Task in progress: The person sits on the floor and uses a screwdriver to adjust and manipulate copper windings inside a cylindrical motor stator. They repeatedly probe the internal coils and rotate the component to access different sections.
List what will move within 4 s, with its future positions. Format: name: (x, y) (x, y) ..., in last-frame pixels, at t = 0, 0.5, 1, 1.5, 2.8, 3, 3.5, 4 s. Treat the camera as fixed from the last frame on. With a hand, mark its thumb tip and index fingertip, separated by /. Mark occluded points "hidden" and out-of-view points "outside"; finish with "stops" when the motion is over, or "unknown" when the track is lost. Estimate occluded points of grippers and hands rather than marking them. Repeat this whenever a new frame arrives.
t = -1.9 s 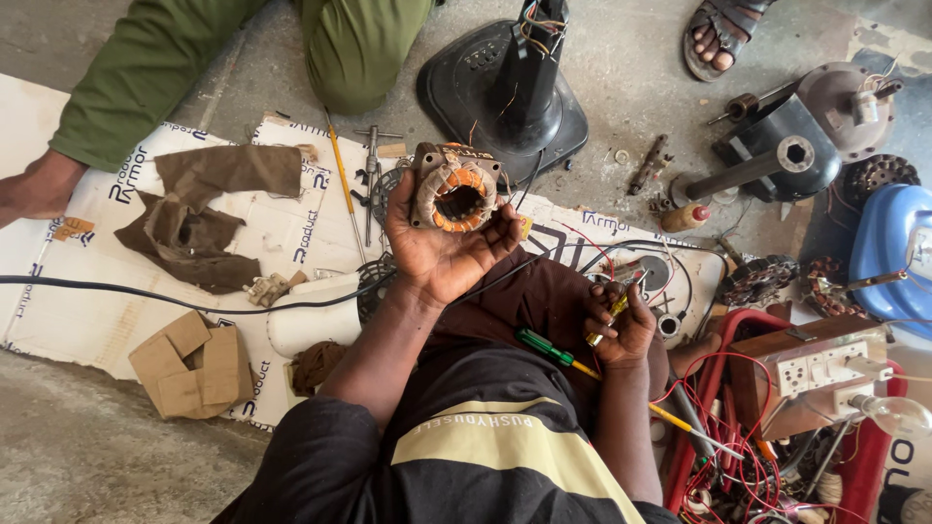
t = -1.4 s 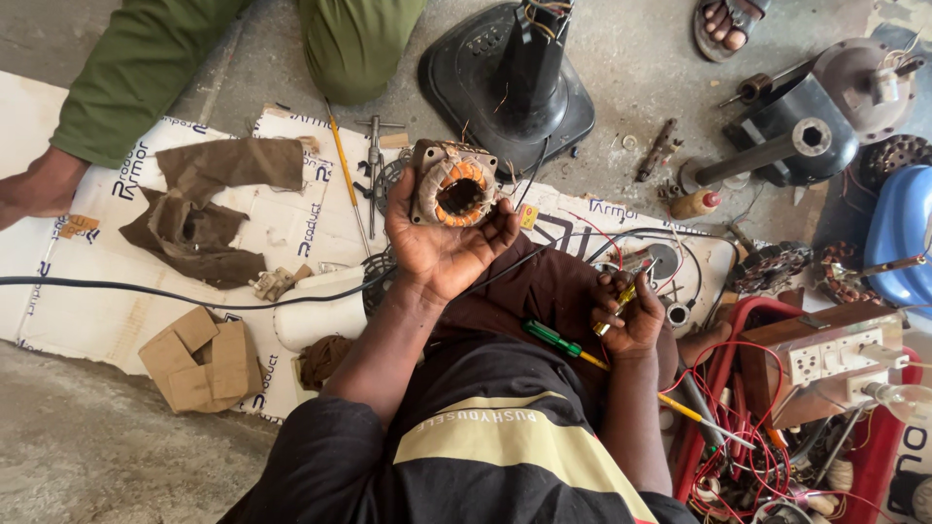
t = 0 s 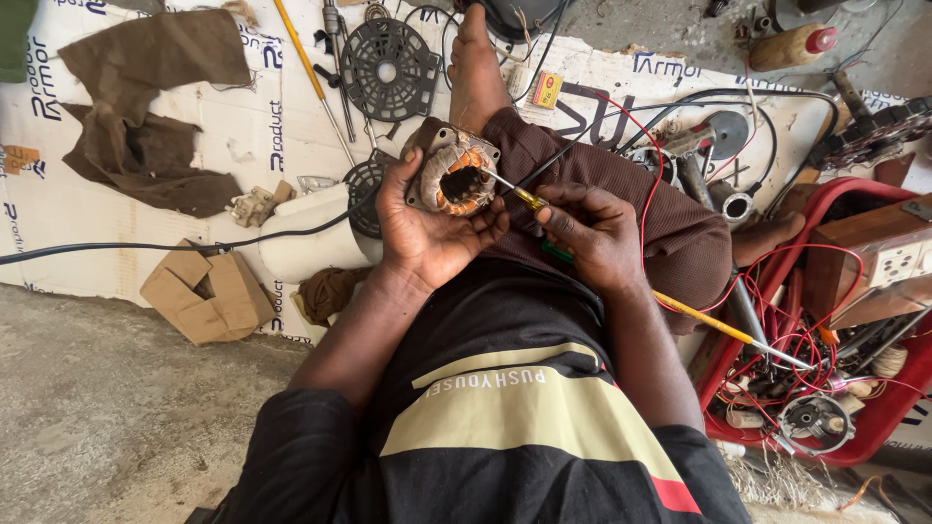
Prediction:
motor stator with copper windings: (456, 172) (454, 173) (457, 176) (430, 163) (296, 205) (298, 195) (295, 188) (306, 182)
yellow-handled screwdriver: (530, 199) (529, 201) (531, 198) (564, 185) (585, 184) stops
left hand: (406, 155)/(476, 159) (408, 158)/(476, 159) (411, 160)/(483, 165) (373, 159)/(450, 145) (313, 264)/(275, 138) (340, 263)/(284, 144) (335, 255)/(290, 136) (347, 239)/(289, 137)
right hand: (544, 214)/(543, 194) (547, 215)/(544, 196) (549, 213)/(548, 193) (582, 200)/(575, 184) (596, 186)/(592, 182) stops

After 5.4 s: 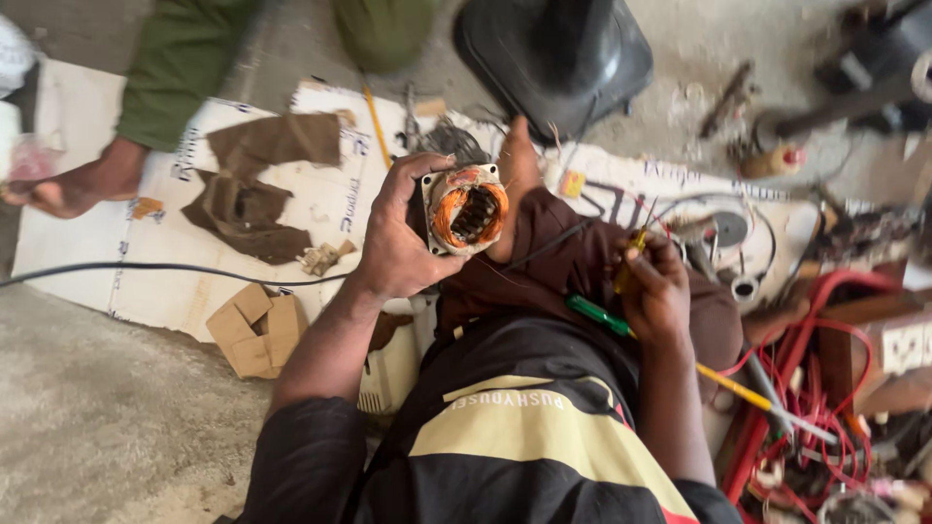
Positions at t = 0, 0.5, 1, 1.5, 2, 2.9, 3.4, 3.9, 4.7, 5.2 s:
motor stator with copper windings: (465, 210) (503, 242) (506, 248) (506, 247) (508, 247) (506, 249) (508, 249) (507, 250) (522, 233) (518, 228)
yellow-handled screwdriver: (633, 250) (607, 262) (599, 268) (609, 270) (611, 271) (609, 273) (613, 274) (593, 239) (595, 256) (588, 246)
left hand: (469, 242)/(445, 161) (498, 270)/(498, 202) (500, 274)/(504, 206) (502, 272)/(507, 205) (495, 273)/(508, 205) (490, 276)/(505, 208) (493, 274)/(507, 208) (500, 280)/(511, 207) (522, 270)/(515, 194) (518, 269)/(509, 184)
right hand: (632, 252)/(641, 239) (566, 259)/(576, 244) (564, 259)/(563, 253) (575, 261)/(573, 258) (579, 263)/(573, 258) (575, 265)/(573, 261) (578, 266)/(579, 259) (555, 243)/(558, 231) (562, 251)/(553, 242) (548, 241)/(545, 237)

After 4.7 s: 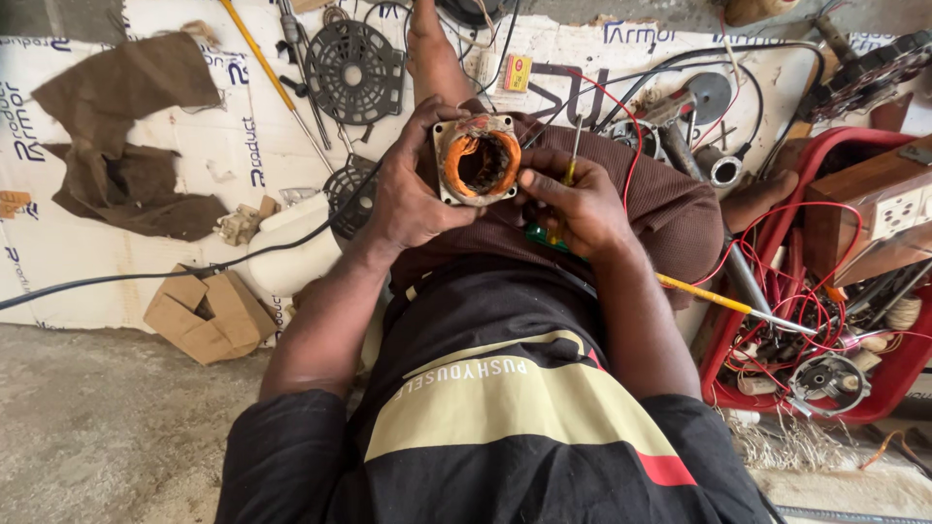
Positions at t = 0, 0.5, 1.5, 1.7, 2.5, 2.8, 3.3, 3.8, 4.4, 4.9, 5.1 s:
motor stator with copper windings: (476, 160) (471, 155) (467, 120) (468, 120) (468, 122) (468, 120) (467, 117) (470, 119) (470, 117) (477, 120) (475, 124)
yellow-handled screwdriver: (569, 173) (559, 164) (546, 132) (545, 132) (541, 136) (542, 135) (540, 133) (539, 134) (542, 134) (551, 136) (553, 137)
left hand: (485, 206)/(457, 114) (480, 203)/(447, 99) (458, 171)/(451, 97) (458, 170)/(450, 99) (424, 136)/(432, 115) (428, 129)/(437, 104) (429, 107)/(417, 127) (425, 100)/(414, 121) (436, 90)/(428, 100) (457, 116)/(445, 125) (465, 115)/(457, 128)
right hand: (528, 174)/(517, 161) (509, 169)/(507, 157) (499, 124)/(508, 135) (499, 124)/(507, 133) (496, 128)/(509, 138) (497, 127)/(508, 135) (491, 125)/(508, 135) (492, 128)/(507, 137) (497, 124)/(510, 133) (507, 127)/(513, 135) (512, 131)/(514, 139)

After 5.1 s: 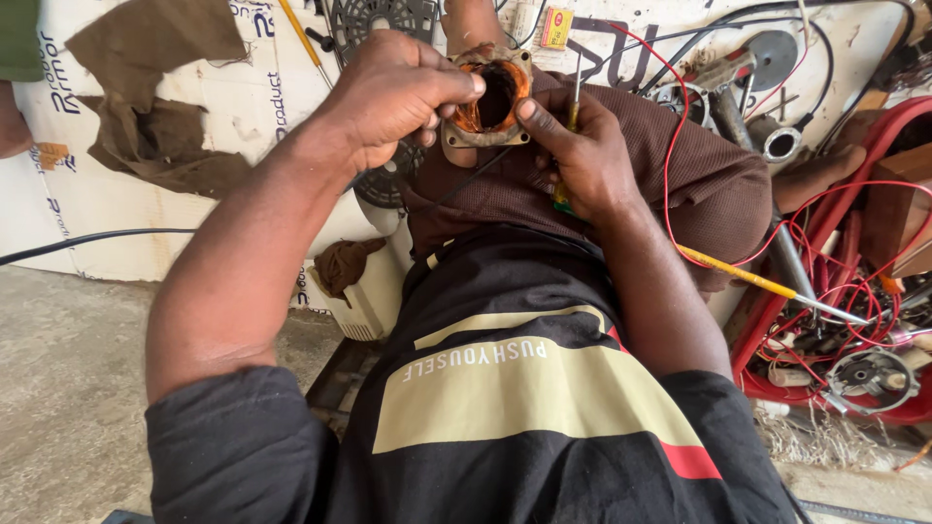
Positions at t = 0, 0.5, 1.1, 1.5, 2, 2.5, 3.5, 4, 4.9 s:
motor stator with copper windings: (486, 98) (490, 94) (475, 104) (486, 93) (490, 127) (501, 152) (490, 187) (493, 187) (507, 195)
yellow-handled screwdriver: (572, 114) (565, 148) (602, 126) hidden hidden hidden (598, 250) (595, 256) (602, 245)
left hand: (474, 87)/(466, 102) (483, 76)/(475, 104) (444, 88)/(447, 80) (430, 95)/(444, 91) (419, 108)/(449, 94) (413, 116)/(498, 75) (454, 131)/(511, 112) (468, 128)/(525, 97) (479, 138)/(530, 113)
right hand: (527, 106)/(530, 115) (505, 154)/(513, 133) (564, 107)/(549, 115) (521, 96)/(541, 133) (526, 149)/(523, 157) (565, 201)/(544, 200) (544, 204)/(538, 198) (542, 211)/(537, 197) (560, 188)/(557, 177)

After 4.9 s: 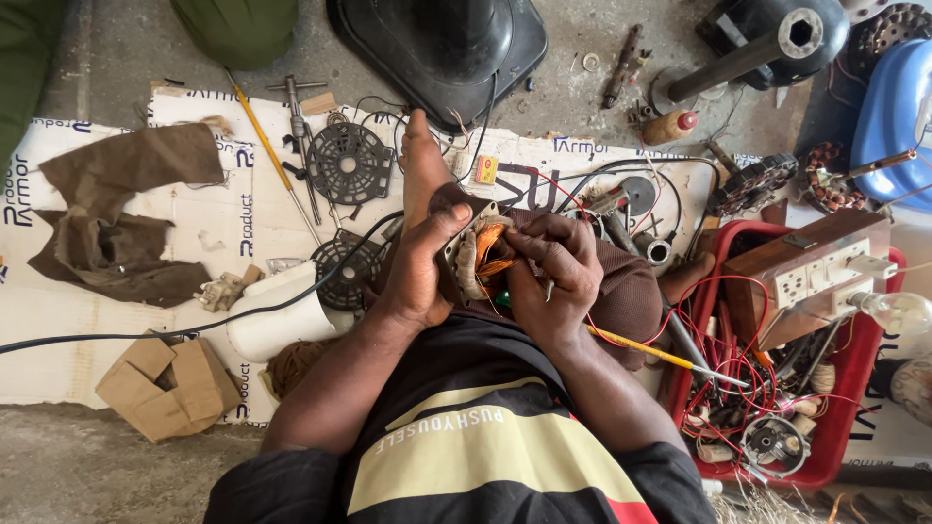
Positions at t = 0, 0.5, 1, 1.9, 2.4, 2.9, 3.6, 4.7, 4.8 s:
motor stator with copper windings: (479, 253) (476, 251) (475, 252) (475, 248) (477, 247) (469, 247) (460, 241) (468, 247) (468, 245)
yellow-handled screwdriver: (550, 284) (551, 287) (546, 285) (543, 293) (563, 289) (558, 297) (599, 271) (590, 257) (582, 259)
left hand: (460, 211)/(490, 200) (451, 209)/(485, 200) (451, 210)/(485, 200) (458, 204)/(491, 191) (453, 212)/(483, 204) (438, 214)/(478, 200) (427, 200)/(465, 203) (449, 202)/(490, 211) (449, 201)/(492, 212)
right hand: (515, 249)/(514, 237) (513, 258)/(517, 237) (518, 254)/(513, 241) (500, 254)/(497, 247) (513, 260)/(526, 238) (502, 268)/(511, 261) (542, 263)/(604, 210) (564, 265)/(580, 247) (553, 267)/(569, 250)

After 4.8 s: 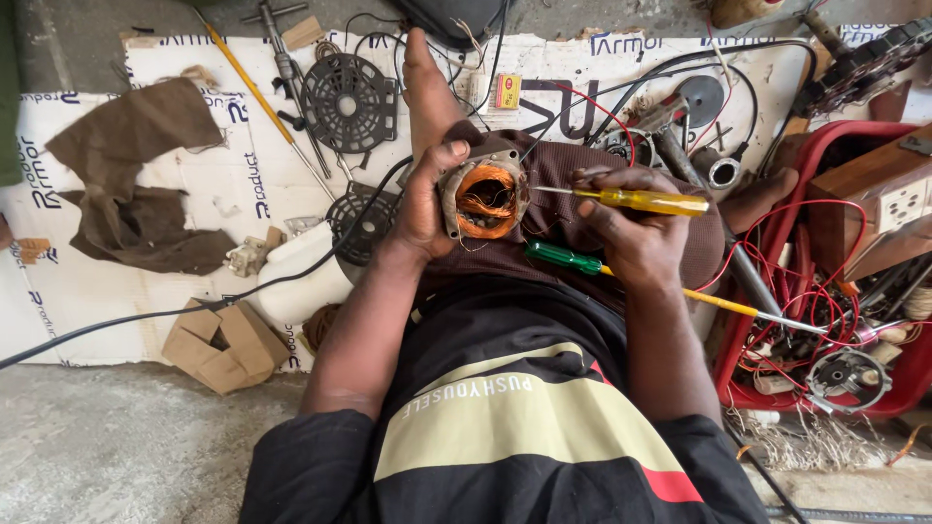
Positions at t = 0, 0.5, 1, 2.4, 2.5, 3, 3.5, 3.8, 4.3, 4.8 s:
yellow-handled screwdriver: (623, 198) (596, 211) (586, 207) (583, 206) (577, 212) (607, 209) (596, 226) (603, 214) (585, 229) (600, 224)
left hand: (456, 146)/(511, 151) (456, 151)/(510, 156) (457, 149)/(508, 153) (454, 142)/(505, 151) (452, 146)/(501, 156) (467, 156)/(516, 158) stops
right hand: (588, 210)/(608, 188) (566, 217)/(579, 203) (552, 215)/(565, 203) (557, 218)/(561, 201) (554, 225)/(558, 207) (574, 208)/(586, 199) (561, 229)/(571, 217) (571, 216)/(583, 206) (548, 232)/(561, 219) (570, 225)/(579, 216)

